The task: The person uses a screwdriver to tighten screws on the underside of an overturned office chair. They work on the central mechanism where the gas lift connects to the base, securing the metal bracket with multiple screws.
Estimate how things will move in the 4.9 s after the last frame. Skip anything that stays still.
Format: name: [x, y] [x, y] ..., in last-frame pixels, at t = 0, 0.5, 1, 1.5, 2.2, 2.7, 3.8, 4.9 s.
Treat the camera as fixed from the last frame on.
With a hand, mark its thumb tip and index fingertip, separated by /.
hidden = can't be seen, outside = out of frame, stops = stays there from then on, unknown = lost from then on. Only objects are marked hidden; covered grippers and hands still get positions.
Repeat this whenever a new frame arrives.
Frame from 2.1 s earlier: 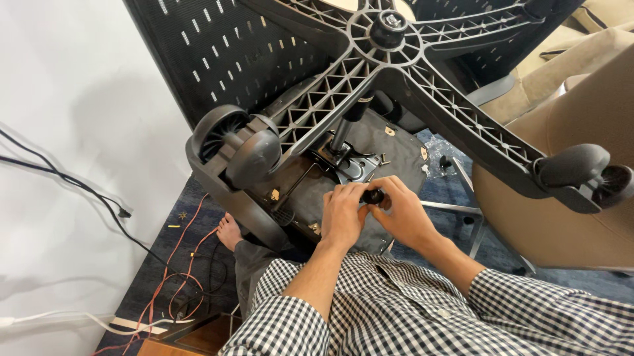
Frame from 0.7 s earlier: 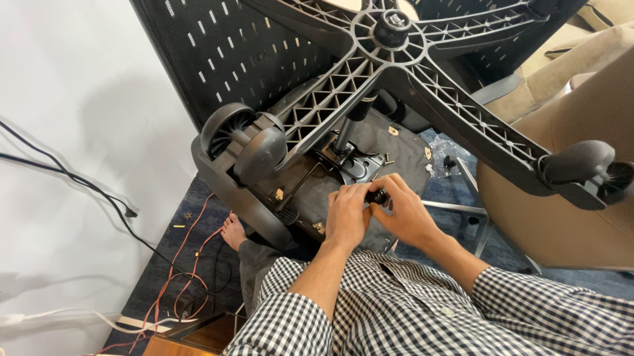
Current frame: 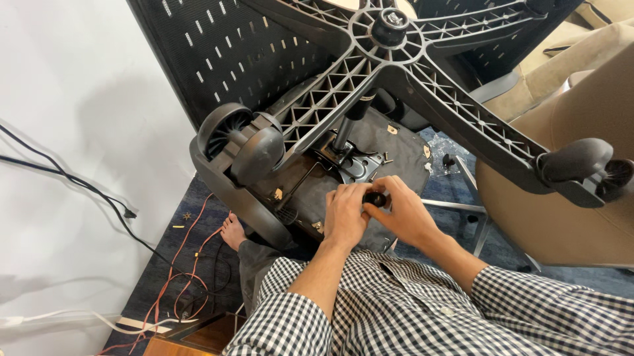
left hand: [366, 211]/[372, 185] [363, 205]/[370, 177] [372, 207]/[370, 175] [371, 213]/[376, 186] [364, 206]/[373, 181] [367, 208]/[371, 181] [366, 211]/[374, 187] [364, 210]/[365, 174]

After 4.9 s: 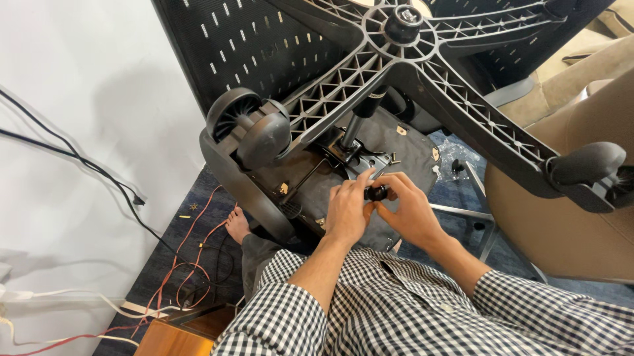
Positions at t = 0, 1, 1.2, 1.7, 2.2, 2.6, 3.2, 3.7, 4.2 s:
left hand: [369, 206]/[372, 170] [373, 211]/[378, 188] [368, 206]/[371, 185] [370, 209]/[374, 185] [372, 210]/[376, 184] [371, 203]/[378, 180] [374, 214]/[379, 189] stops
right hand: [376, 206]/[376, 184] [372, 206]/[386, 189] [375, 213]/[377, 188] [374, 209]/[377, 187] [371, 207]/[378, 185] [374, 203]/[383, 180] [375, 209]/[391, 194] [372, 210]/[389, 194] [375, 203]/[387, 189]

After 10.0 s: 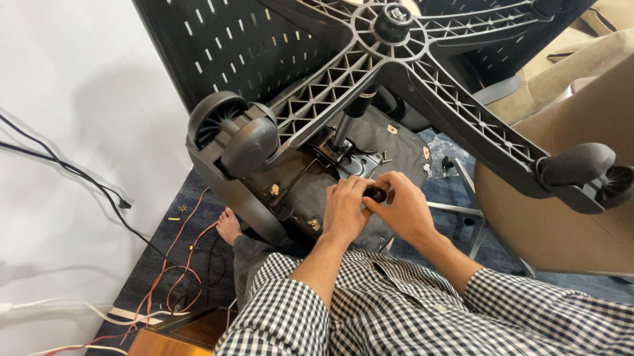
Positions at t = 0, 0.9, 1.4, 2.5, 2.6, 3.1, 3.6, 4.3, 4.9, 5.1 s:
black-handled screwdriver: [375, 194] [372, 190] [371, 189] [370, 183] [367, 180] [356, 179] [360, 182] [358, 180] stops
left hand: [368, 208]/[372, 183] [364, 204]/[369, 179] [365, 204]/[366, 179] [361, 198]/[362, 172] [363, 198]/[362, 169] [360, 197]/[355, 170] stops
right hand: [367, 203]/[380, 185] [361, 198]/[375, 179] [362, 193]/[373, 180] [366, 193]/[365, 172] [365, 190]/[366, 169] [352, 188]/[359, 166] [352, 189]/[359, 171] [352, 191]/[360, 170] [356, 190]/[358, 168] [358, 188]/[357, 167]

